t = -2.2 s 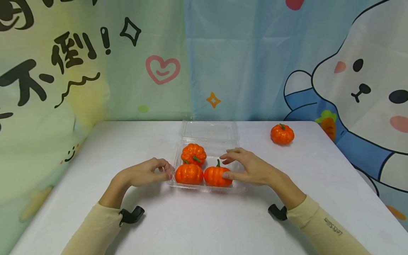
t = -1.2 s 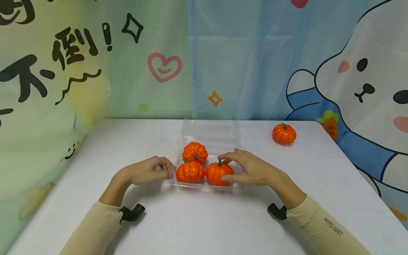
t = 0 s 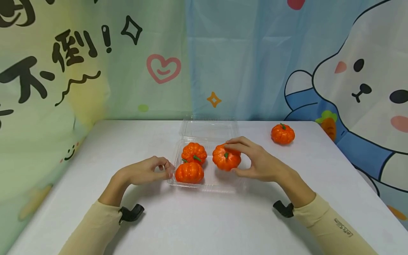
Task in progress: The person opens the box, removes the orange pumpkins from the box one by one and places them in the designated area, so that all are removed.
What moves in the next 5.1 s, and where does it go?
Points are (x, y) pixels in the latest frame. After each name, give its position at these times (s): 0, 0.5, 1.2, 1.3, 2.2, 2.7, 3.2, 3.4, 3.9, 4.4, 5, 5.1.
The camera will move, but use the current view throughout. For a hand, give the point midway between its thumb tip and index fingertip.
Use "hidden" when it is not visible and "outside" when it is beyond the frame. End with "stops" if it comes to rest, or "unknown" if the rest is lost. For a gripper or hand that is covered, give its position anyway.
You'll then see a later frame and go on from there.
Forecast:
small orange pumpkin: (226, 157) (233, 149) (246, 142) (248, 141) (260, 138) (261, 141) (263, 144) (263, 145) stops
right hand: (233, 158) (240, 150) (252, 143) (253, 143) (265, 139) (265, 141) (267, 143) (267, 143) (268, 146) (267, 145) (264, 142) (263, 142)

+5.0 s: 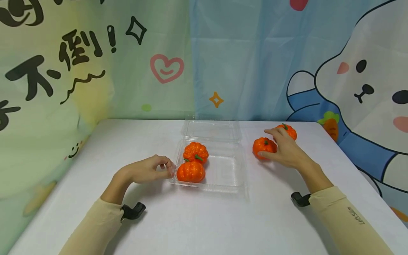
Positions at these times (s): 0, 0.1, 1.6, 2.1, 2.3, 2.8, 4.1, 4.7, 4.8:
small orange pumpkin: (196, 152) (196, 152) (196, 152) (196, 152) (196, 152) (196, 152) (196, 150) (202, 146) (202, 146)
right hand: (265, 142) (265, 141) (231, 140) (220, 142) (218, 143) (210, 145) (204, 151) (209, 147) (210, 147)

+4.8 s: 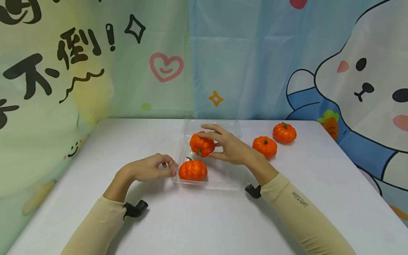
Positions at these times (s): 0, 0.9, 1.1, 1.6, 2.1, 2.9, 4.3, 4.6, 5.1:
small orange pumpkin: (202, 145) (221, 133) (227, 133) (247, 133) (265, 135) (288, 142) (306, 147) (309, 148) (311, 150)
right hand: (209, 146) (228, 136) (234, 136) (253, 136) (271, 137) (294, 143) (312, 146) (315, 147) (317, 148)

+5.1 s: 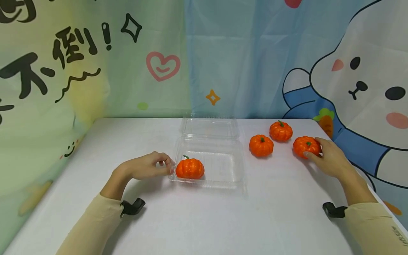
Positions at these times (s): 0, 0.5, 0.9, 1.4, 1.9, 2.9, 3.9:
right hand: (313, 146) (315, 147) (312, 145) (302, 138) (292, 135) (272, 134) (257, 134)

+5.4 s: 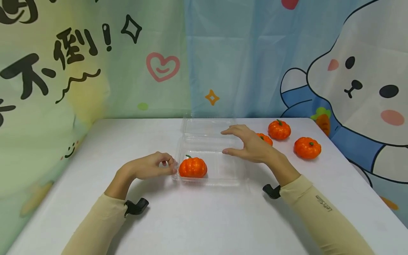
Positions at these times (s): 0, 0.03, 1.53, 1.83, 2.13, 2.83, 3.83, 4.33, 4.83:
small orange pumpkin: (193, 168) (193, 168) (193, 168) (192, 168) (193, 168) (196, 163) (214, 150) (231, 149) (251, 149)
right hand: (227, 143) (226, 143) (202, 157) (200, 159) (199, 160) (200, 162) (216, 153) (233, 152) (253, 152)

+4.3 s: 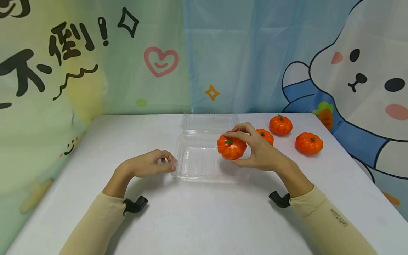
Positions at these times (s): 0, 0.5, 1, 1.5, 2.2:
small orange pumpkin: (231, 146) (251, 146) (266, 149) (276, 151) (286, 156)
right hand: (233, 148) (253, 149) (267, 151) (277, 153) (285, 156)

